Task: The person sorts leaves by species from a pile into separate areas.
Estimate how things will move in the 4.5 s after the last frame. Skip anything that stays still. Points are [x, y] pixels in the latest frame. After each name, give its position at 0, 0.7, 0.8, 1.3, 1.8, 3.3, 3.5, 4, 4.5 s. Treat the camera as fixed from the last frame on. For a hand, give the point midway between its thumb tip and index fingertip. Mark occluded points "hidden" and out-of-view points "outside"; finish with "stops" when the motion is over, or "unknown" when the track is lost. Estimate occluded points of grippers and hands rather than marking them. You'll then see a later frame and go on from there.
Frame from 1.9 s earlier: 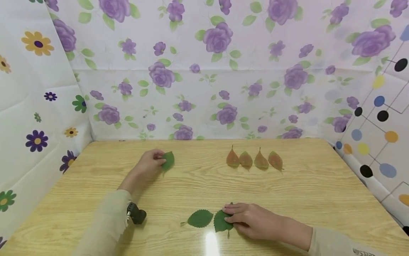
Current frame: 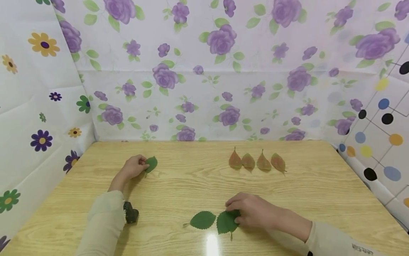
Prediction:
green serrated leaf: [233, 217] [234, 215] [233, 216] [223, 212] [222, 202] [183, 163] [175, 164] [167, 166] [167, 166]
right hand: [228, 214] [229, 213] [230, 213] [231, 209] [223, 193] [176, 151] [171, 152] [167, 156] [167, 157]

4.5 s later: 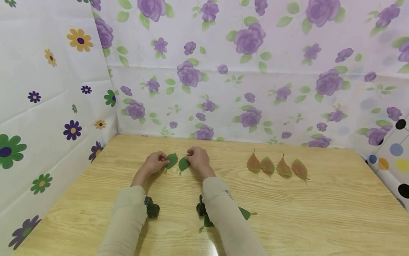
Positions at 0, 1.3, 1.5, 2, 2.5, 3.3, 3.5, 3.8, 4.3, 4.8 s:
green serrated leaf: [208, 221] [208, 221] [208, 221] [208, 221] [208, 221] [208, 221] [208, 221] [208, 221] [217, 216] [217, 214]
left hand: [167, 160] [167, 160] [167, 160] [167, 160] [167, 160] [181, 153] [201, 175] [217, 202] [217, 214] [216, 211]
right hand: [185, 154] [201, 171] [217, 190] [240, 216] stops

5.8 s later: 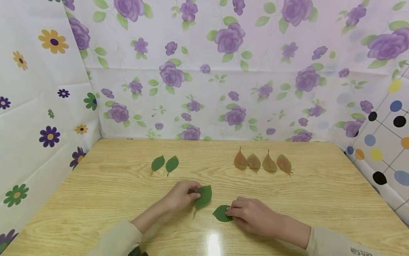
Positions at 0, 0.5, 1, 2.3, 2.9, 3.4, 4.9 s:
green serrated leaf: [203, 197] [198, 180] [192, 165] [187, 165] stops
green serrated leaf: [224, 213] [224, 213] [224, 213] [223, 213] [228, 212] [220, 195] [200, 163]
left hand: [199, 192] [193, 176] [187, 163] [182, 163] stops
right hand: [227, 213] [226, 214] [226, 214] [225, 212] [225, 211] [217, 190] [202, 160]

